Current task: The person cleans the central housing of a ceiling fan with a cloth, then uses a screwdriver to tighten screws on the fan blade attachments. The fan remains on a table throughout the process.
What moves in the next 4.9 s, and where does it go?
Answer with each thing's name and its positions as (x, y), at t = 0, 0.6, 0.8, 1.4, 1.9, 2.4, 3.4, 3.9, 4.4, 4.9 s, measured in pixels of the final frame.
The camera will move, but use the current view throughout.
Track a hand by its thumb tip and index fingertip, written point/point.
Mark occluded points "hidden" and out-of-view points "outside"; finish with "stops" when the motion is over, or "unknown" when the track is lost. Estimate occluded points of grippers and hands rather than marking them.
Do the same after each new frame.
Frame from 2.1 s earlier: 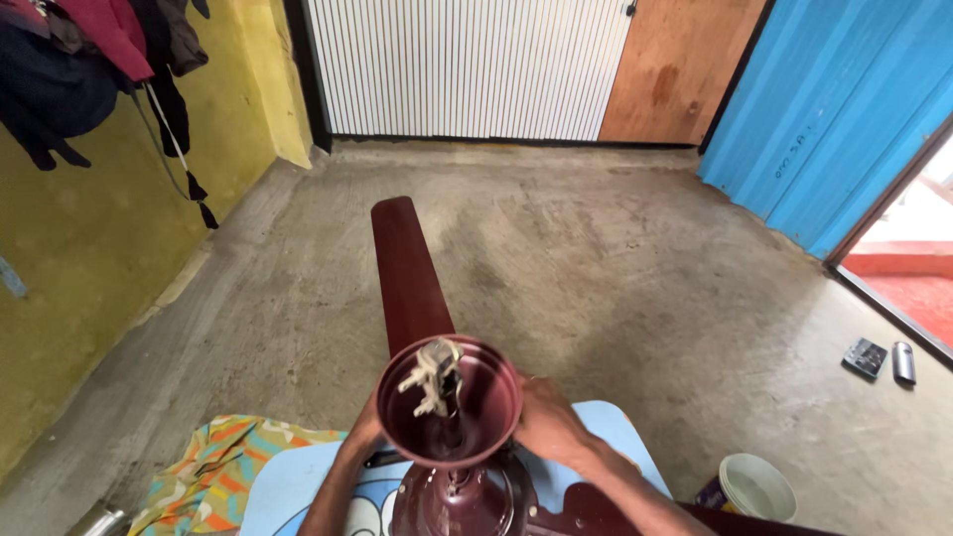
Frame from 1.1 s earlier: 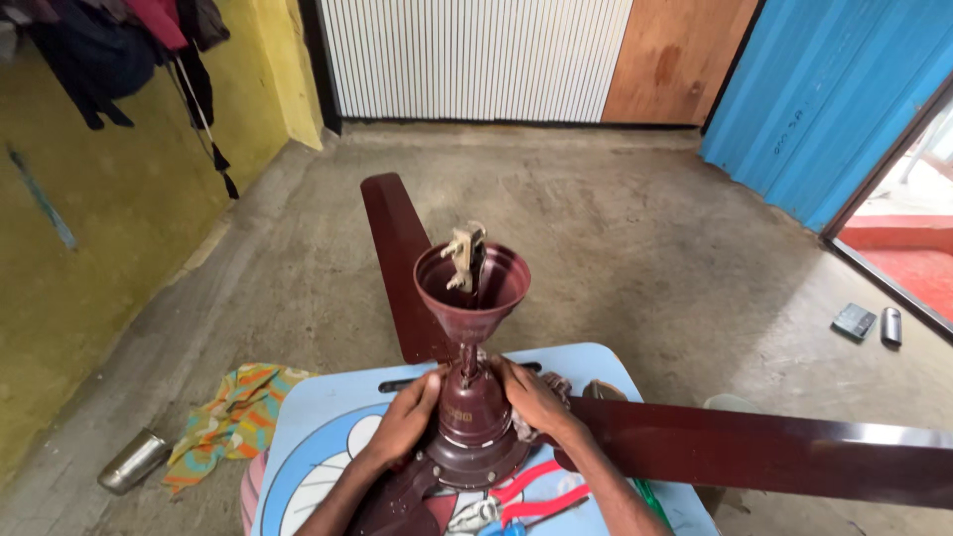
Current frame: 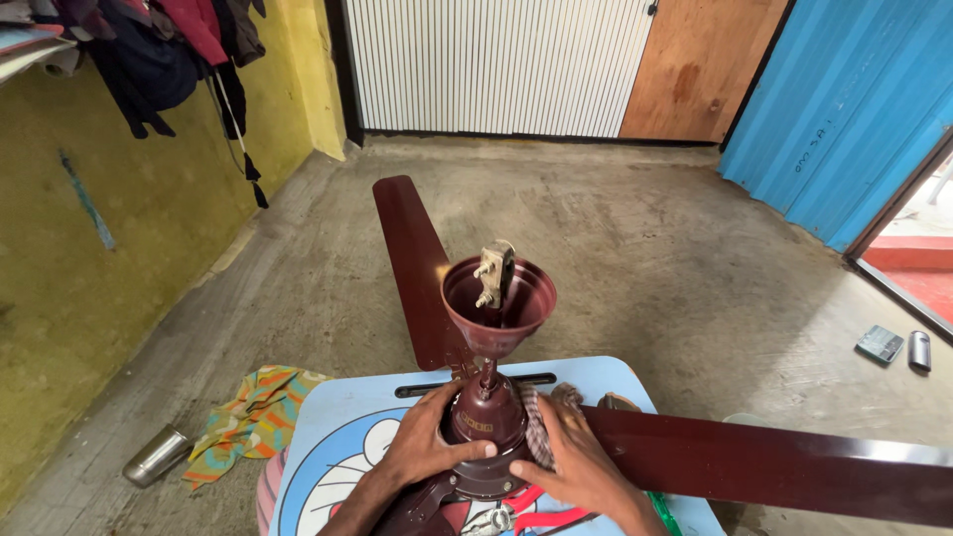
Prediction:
left hand: (493, 456)/(462, 380) (478, 457)/(469, 380) (481, 460)/(469, 377) (474, 454)/(468, 379) (468, 454)/(444, 384) (482, 466)/(440, 396) (480, 474)/(430, 406) (475, 461)/(428, 409) (474, 459)/(431, 410) (478, 467)/(427, 416)
right hand: (518, 465)/(543, 395) (523, 413)/(513, 378) (537, 361)/(513, 364) (545, 373)/(524, 387) (544, 375)/(523, 381) (535, 376)/(527, 382) (522, 443)/(530, 411) (520, 464)/(532, 411) (483, 493)/(509, 429) (472, 492)/(497, 436)

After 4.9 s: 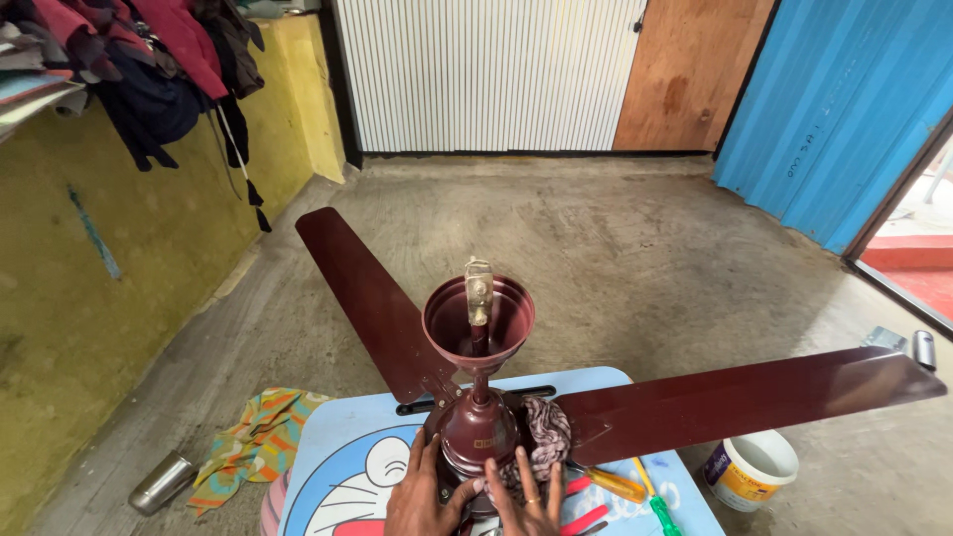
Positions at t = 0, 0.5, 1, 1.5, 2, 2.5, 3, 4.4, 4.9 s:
left hand: (480, 487)/(429, 436) (469, 488)/(435, 437) (467, 486)/(436, 436) (467, 488)/(440, 430) (463, 492)/(440, 427) (461, 492)/(443, 413) (461, 489)/(452, 445) (463, 489)/(438, 435) (464, 487)/(445, 431)
right hand: (475, 513)/(498, 455) (496, 498)/(528, 437) (482, 514)/(513, 455) (503, 483)/(532, 425) (497, 496)/(530, 437) (490, 502)/(513, 454) (507, 482)/(547, 418) (509, 479)/(549, 429) (491, 513)/(490, 497)

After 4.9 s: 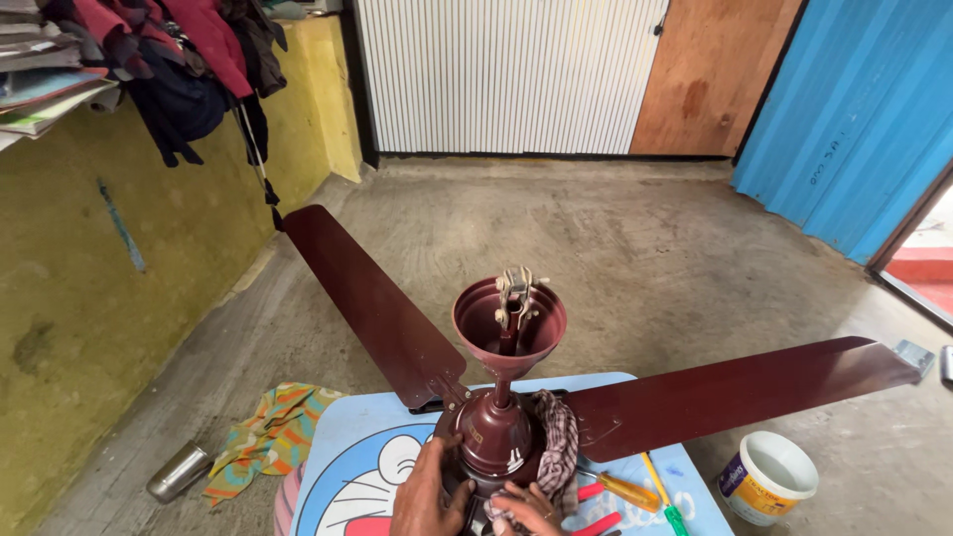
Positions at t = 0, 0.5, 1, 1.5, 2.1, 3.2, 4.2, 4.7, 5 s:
maroon ceiling fan: (497, 435) (483, 428) (478, 418) (478, 418) (478, 418) (479, 431) (483, 426) stops
checkered cloth: (555, 450) (556, 451) (497, 474) (427, 499) (417, 496) (392, 461) (423, 455) (436, 446) (414, 492)
left hand: (473, 485)/(456, 429) (458, 468)/(446, 426) (475, 530)/(481, 447) (389, 515)/(429, 454) (390, 421)/(384, 391) (443, 440)/(446, 410) (479, 511)/(481, 474) (448, 497)/(458, 470) (450, 457)/(471, 436)
right hand: (498, 512)/(497, 497) (646, 444)/(584, 397) (508, 471)/(484, 378) (465, 473)/(449, 456) (473, 485)/(472, 467) (479, 437)/(502, 383) (480, 426)/(504, 382) (481, 430)/(503, 389) (495, 424)/(502, 392)

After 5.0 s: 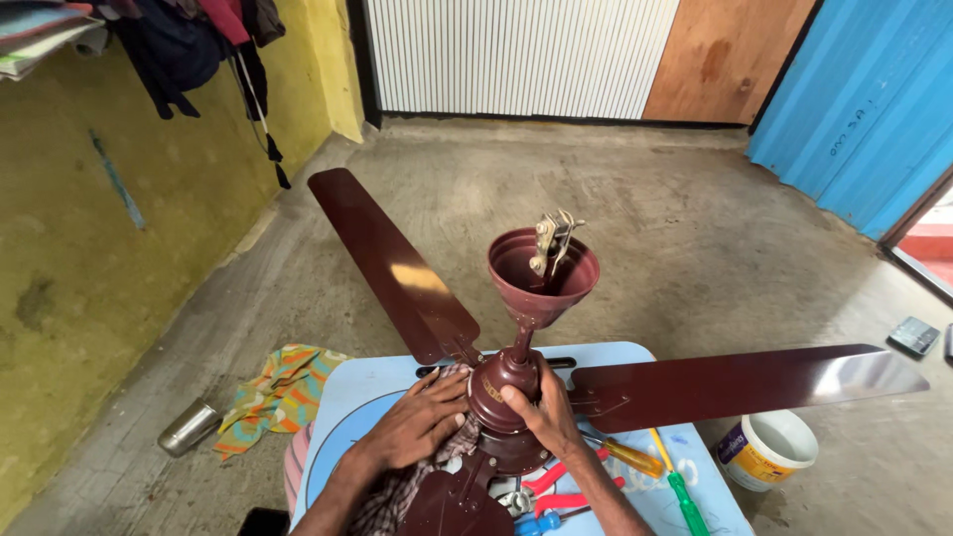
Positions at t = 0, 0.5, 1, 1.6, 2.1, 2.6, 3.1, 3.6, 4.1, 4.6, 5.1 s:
maroon ceiling fan: (506, 396) (511, 393) (510, 395) (502, 392) (506, 401) (512, 401) (508, 396) (525, 405) (518, 407) stops
checkered cloth: (424, 454) (425, 450) (445, 418) (437, 435) (491, 399) (495, 417) (474, 329) (498, 312) (479, 328) (479, 329) (470, 325)
left hand: (459, 422)/(480, 402) (479, 394)/(497, 378) (462, 457)/(480, 417) (437, 435)/(442, 435) (516, 355)/(511, 320) (504, 375)/(504, 343) (499, 256)/(494, 211) (536, 281)/(505, 235) (474, 220)/(511, 211) (472, 222)/(508, 216) (478, 222)/(515, 224)
right hand: (505, 390)/(511, 359) (513, 389)/(514, 357) (503, 389)/(510, 358) (491, 389)/(512, 354) (500, 393)/(516, 354) (506, 389)/(521, 346) (497, 384)/(510, 356) (572, 274)/(606, 232) (547, 265)/(550, 222) (510, 264)/(558, 220) (502, 276)/(560, 236)

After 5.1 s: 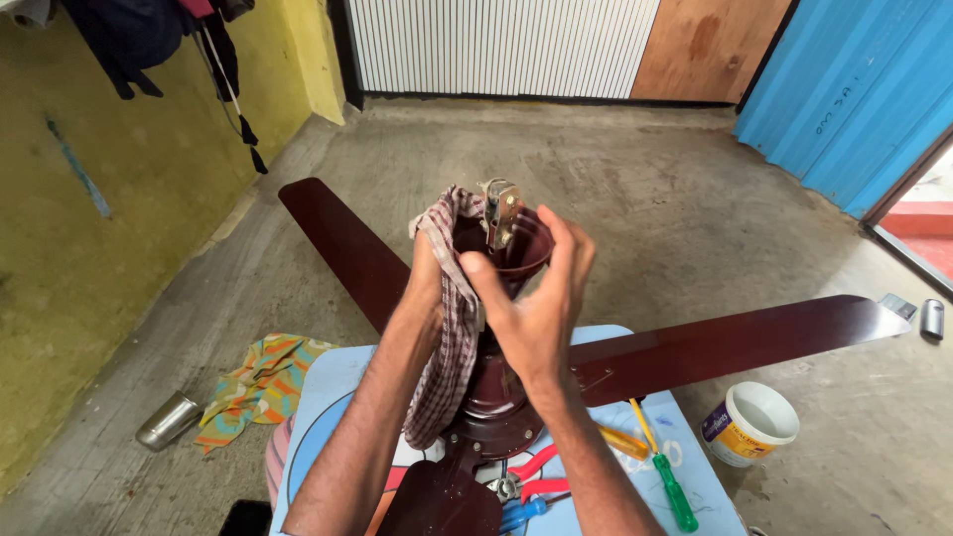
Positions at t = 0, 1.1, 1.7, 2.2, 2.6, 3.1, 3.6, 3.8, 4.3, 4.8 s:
maroon ceiling fan: (493, 393) (490, 388) (495, 385) (485, 372) (479, 384) (496, 394) (498, 394) (500, 391) (490, 392) (482, 387)
checkered cloth: (451, 310) (460, 309) (466, 369) (469, 406) (377, 459) (410, 410) (388, 402) stops
green-handled screwdriver with yellow shaft: (661, 463) (661, 463) (661, 463) (661, 463) (661, 463) (661, 463) (661, 463) (664, 467) (724, 521) (760, 494)
left hand: (458, 202)/(497, 205) (455, 216)/(498, 215) (504, 348)/(507, 305) (460, 420)/(446, 359) (354, 439)/(358, 423) (402, 425)/(391, 375) outside/(468, 495) outside/(465, 496) (385, 529)/(409, 488) (348, 502)/(356, 466)
right hand: (481, 258)/(542, 216) (507, 235)/(519, 187) (542, 231)/(522, 210) (542, 227)/(521, 213) (550, 244)/(534, 213) (576, 387)/(589, 352) (653, 459)/(658, 435) (652, 478)/(659, 436) (707, 511)/(709, 473) (752, 497)/(773, 473)

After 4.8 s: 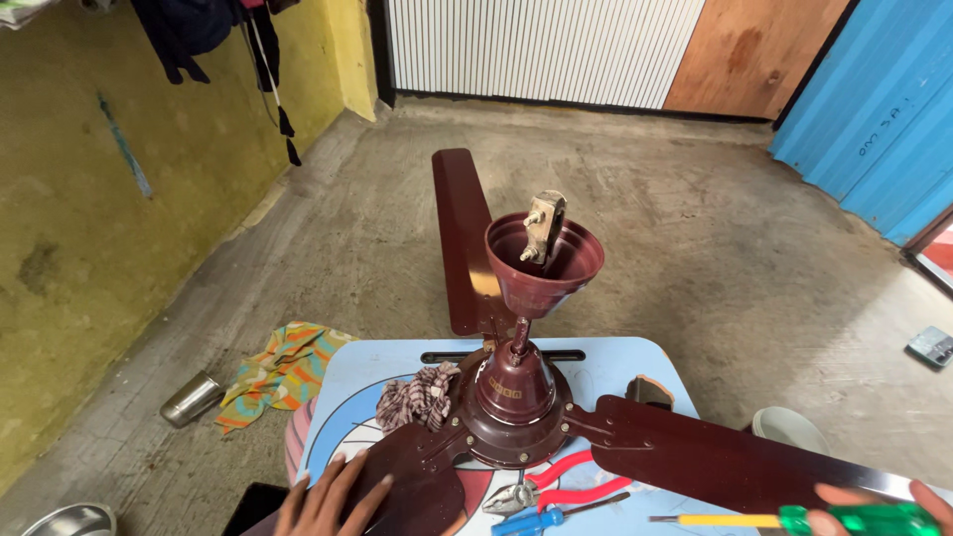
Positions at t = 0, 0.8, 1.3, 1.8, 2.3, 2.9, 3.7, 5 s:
maroon ceiling fan: (512, 395) (515, 401) (517, 404) (515, 400) (519, 407) (531, 403) stops
green-handled screwdriver with yellow shaft: (804, 520) (497, 392) (483, 378) (481, 382) (493, 402) (476, 404) (453, 406) (480, 405)
left hand: (377, 503)/(386, 467) (461, 431)/(463, 408) (467, 454)/(476, 435) (467, 459)/(476, 438) (477, 459)/(477, 443) (479, 461)/(474, 442) (472, 457)/(469, 435) (483, 460)/(472, 445)
right hand: (792, 523)/(816, 498) (506, 391)/(512, 328) (482, 377)/(493, 327) (479, 384)/(487, 336) (487, 367)/(498, 358) (475, 348)/(470, 381) (429, 397)/(438, 374) (460, 401)/(483, 368)

